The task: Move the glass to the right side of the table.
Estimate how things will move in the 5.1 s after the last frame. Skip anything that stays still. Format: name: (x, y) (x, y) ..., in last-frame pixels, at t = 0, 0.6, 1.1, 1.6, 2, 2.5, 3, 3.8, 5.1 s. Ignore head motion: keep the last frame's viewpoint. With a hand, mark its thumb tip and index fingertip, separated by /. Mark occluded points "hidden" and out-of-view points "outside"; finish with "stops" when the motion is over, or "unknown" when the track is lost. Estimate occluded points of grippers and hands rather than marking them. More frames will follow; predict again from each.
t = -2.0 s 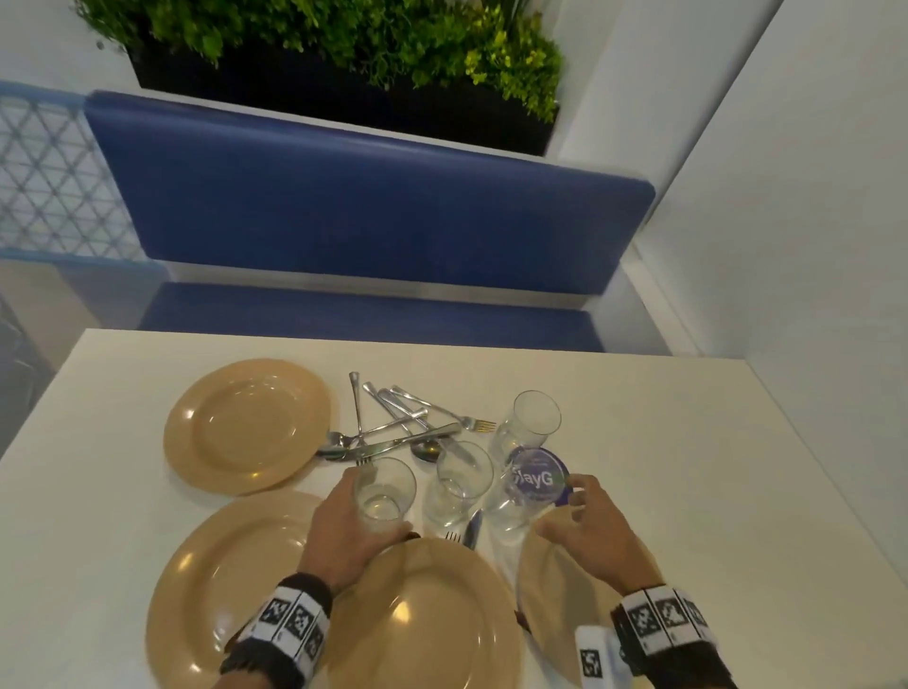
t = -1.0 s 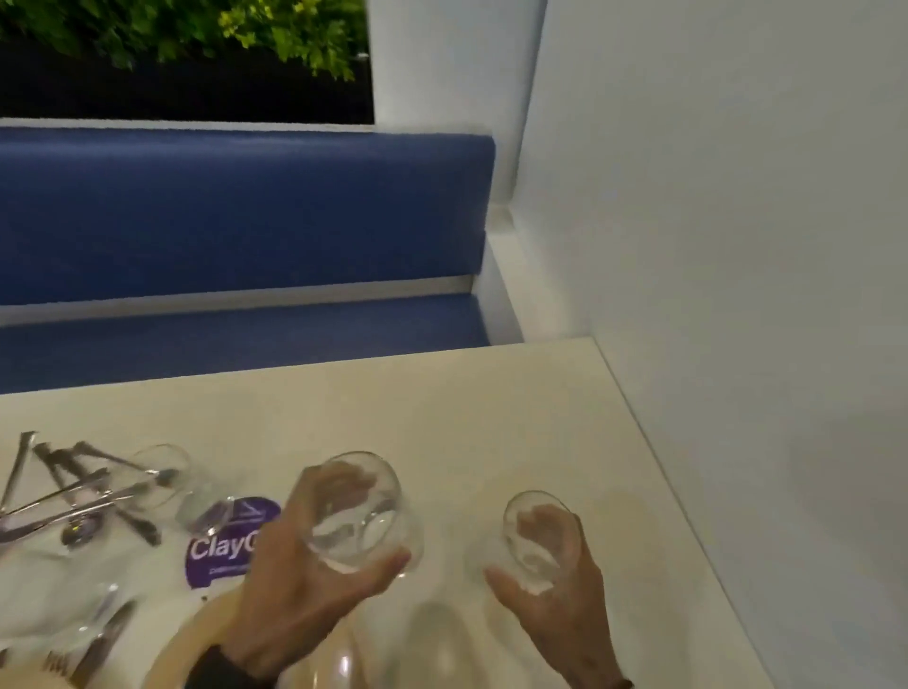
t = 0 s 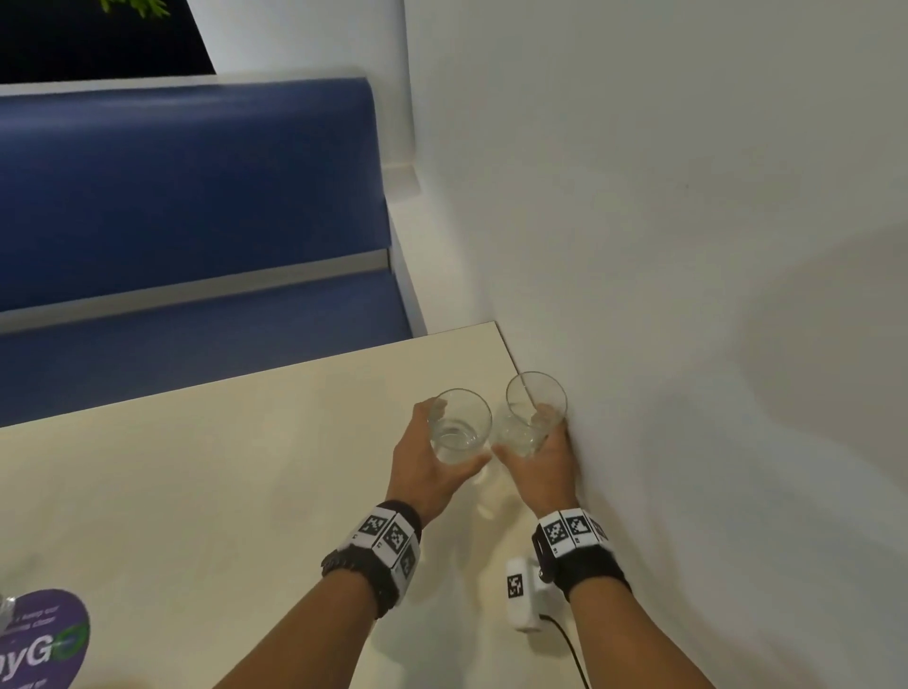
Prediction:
clear drinking glass: (458, 425) (469, 414) stops
clear drinking glass: outside outside outside outside outside outside (336, 555) (482, 486) (501, 470)
clear drinking glass: outside outside outside outside outside (23, 598) (535, 521) (551, 460) (563, 453)
left hand: (488, 459)/(448, 407) (483, 453)/(454, 414) (473, 463)/(437, 409) (92, 685)/outside outside outside (366, 606)/(334, 521) (506, 525)/(468, 467) (454, 554)/(429, 511)
right hand: (491, 445)/(535, 405) (486, 430)/(529, 403) (490, 446)/(538, 413) (246, 636)/(236, 637) outside outside/(15, 573) (487, 532)/(546, 498) (511, 494)/(555, 453) (532, 565)/(550, 535)

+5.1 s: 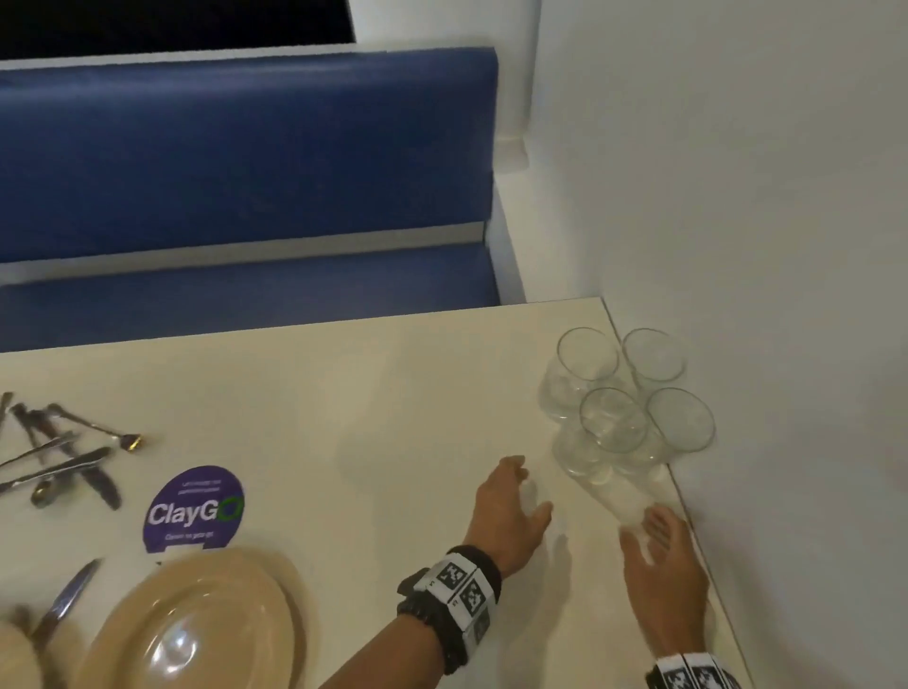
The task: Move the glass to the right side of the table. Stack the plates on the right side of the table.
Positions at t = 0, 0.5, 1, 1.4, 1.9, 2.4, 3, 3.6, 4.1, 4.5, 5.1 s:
tan plate: outside outside outside outside outside outside outside outside outside outside (580, 666)
tan plate: outside outside outside outside outside outside outside outside outside outside (579, 669)
tan plate: outside outside outside outside outside outside outside outside outside outside (579, 670)
tan plate: (191, 636) (191, 636) (191, 636) (191, 636) (191, 636) (191, 636) (191, 636) (191, 636) (182, 688) outside (577, 669)
left hand: (550, 502)/(526, 461) (164, 634)/(128, 683) outside outside outside outside outside outside (170, 602)/(169, 553) (157, 596)/(185, 597) (530, 625)/(508, 592)
right hand: (622, 529)/(643, 506) (324, 608)/(317, 623) outside outside outside outside outside outside outside outside outside/(656, 662)

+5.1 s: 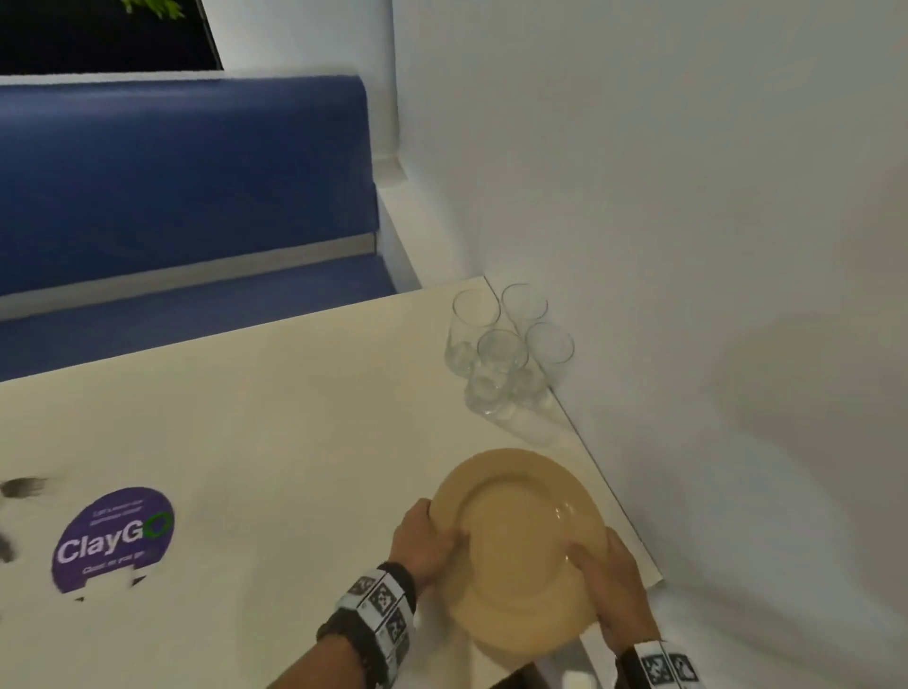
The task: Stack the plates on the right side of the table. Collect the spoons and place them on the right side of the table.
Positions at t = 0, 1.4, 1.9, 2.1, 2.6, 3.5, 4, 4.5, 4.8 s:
tan plate: (516, 548) (507, 494) stops
tan plate: (516, 551) (508, 496) stops
tan plate: (516, 553) (508, 498) stops
tan plate: (515, 554) (508, 500) stops
left hand: (473, 527)/(451, 515) (256, 585)/(255, 598) outside outside outside outside outside outside outside
right hand: (566, 552)/(570, 530) (382, 559)/(381, 567) outside outside outside outside outside outside outside

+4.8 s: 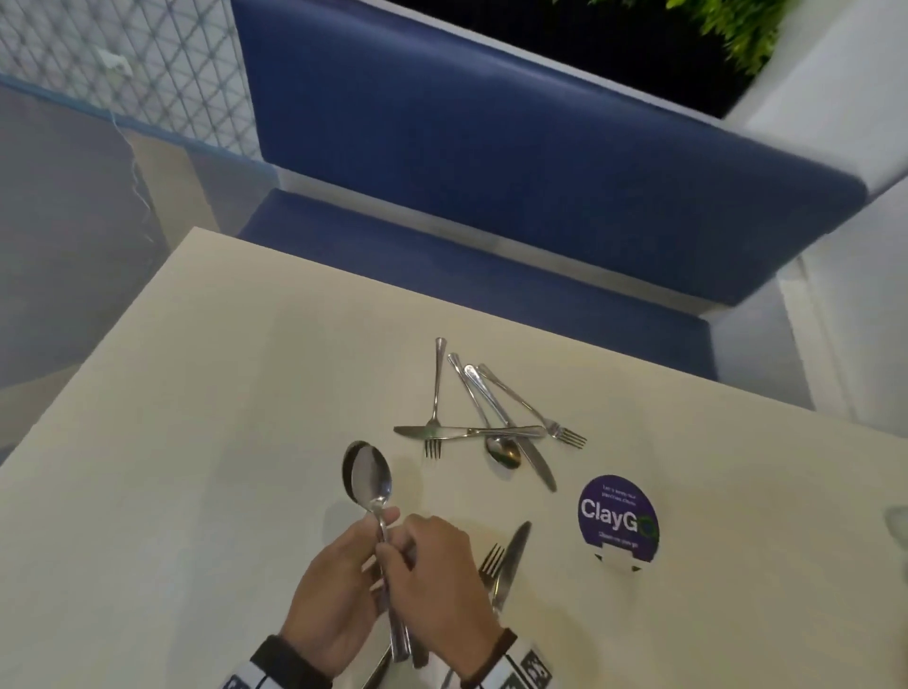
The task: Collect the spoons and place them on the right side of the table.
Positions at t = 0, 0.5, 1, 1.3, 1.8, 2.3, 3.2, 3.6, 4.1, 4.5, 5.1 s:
metal spoon: (383, 540) (324, 553) (378, 541) (391, 543) (429, 560) (446, 592) (539, 625) (736, 632) outside outside outside
metal spoon: (384, 540) (328, 552) (380, 540) (392, 542) (428, 556) (445, 586) (528, 618) (707, 622) outside outside (907, 551)
metal spoon: (389, 540) (330, 552) (381, 541) (393, 543) (430, 557) (447, 588) (530, 620) (713, 624) outside outside outside
metal spoon: (484, 415) (484, 416) (507, 545) (488, 577) (466, 617) (454, 594) (528, 617) (706, 622) outside (905, 561) (903, 551)
metal table knife: (471, 432) (471, 432) (542, 523) (551, 482) stops
left hand: (382, 519)/(406, 519) (326, 532)/(350, 536) (385, 523)/(403, 530) (400, 525)/(414, 529) (428, 547)/(445, 563) (450, 562)/(473, 581) (517, 598)/(529, 646) (652, 589)/(682, 623) (854, 602)/(850, 603) (853, 528)/(827, 500) (851, 504)/(832, 478)
right hand: (376, 545)/(390, 565) (502, 452)/(508, 480) (541, 603)/(549, 623) (523, 625)/(536, 663) (520, 531)/(511, 535) (503, 515)/(498, 521) (519, 548)/(537, 528) (680, 680)/outside outside (870, 623)/(869, 611) (849, 600)/(852, 590)

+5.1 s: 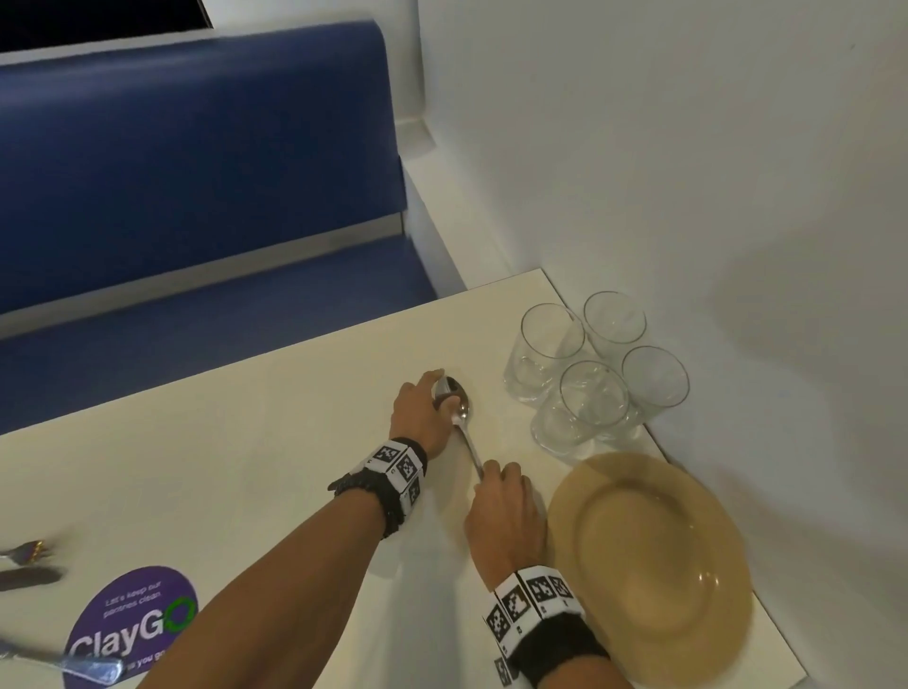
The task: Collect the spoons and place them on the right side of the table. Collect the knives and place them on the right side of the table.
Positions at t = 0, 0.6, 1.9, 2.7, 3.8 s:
metal spoon: (467, 438) (466, 438) (150, 623) stops
metal spoon: (467, 438) (467, 437) (281, 565) stops
metal spoon: (467, 438) (467, 437) (281, 565) stops
metal spoon: (467, 438) (467, 437) (281, 565) stops
metal table knife: (43, 659) (43, 659) (43, 659) (43, 659) outside
left hand: (454, 396)/(441, 373) (462, 412)/(441, 393) outside outside outside
right hand: (477, 507)/(475, 495) (477, 494)/(479, 487) outside outside outside/(9, 688)

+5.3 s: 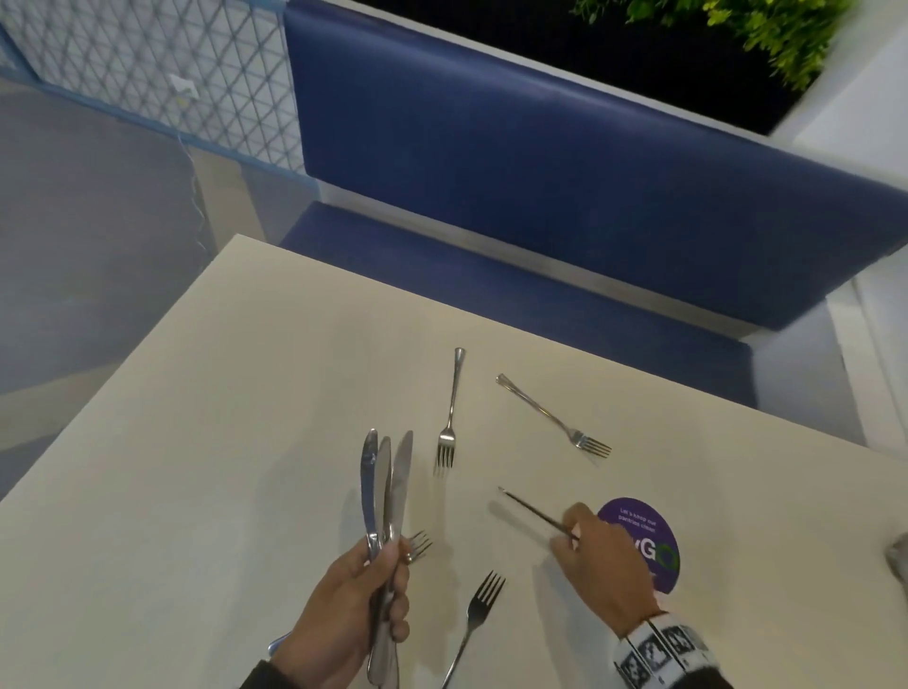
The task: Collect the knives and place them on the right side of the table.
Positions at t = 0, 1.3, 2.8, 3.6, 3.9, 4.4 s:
metal table knife: (373, 547) (429, 581) outside (851, 575) (849, 563) (836, 621)
metal table knife: (392, 547) (446, 589) outside (854, 576) (860, 568) (854, 622)
metal table knife: (383, 551) (437, 588) outside (856, 577) (861, 569) (856, 621)
metal table knife: (560, 527) (599, 631) outside (858, 578) (865, 571) (872, 603)
left hand: (396, 546)/(412, 558) (453, 576)/(465, 586) outside (872, 587)/(825, 573) (865, 565)/(835, 556) (841, 587)/(833, 580)
right hand: (565, 526)/(569, 535) (582, 601)/(596, 616) (705, 648)/(683, 685) (844, 601)/(852, 593) (856, 590)/(855, 583) (867, 606)/(867, 594)

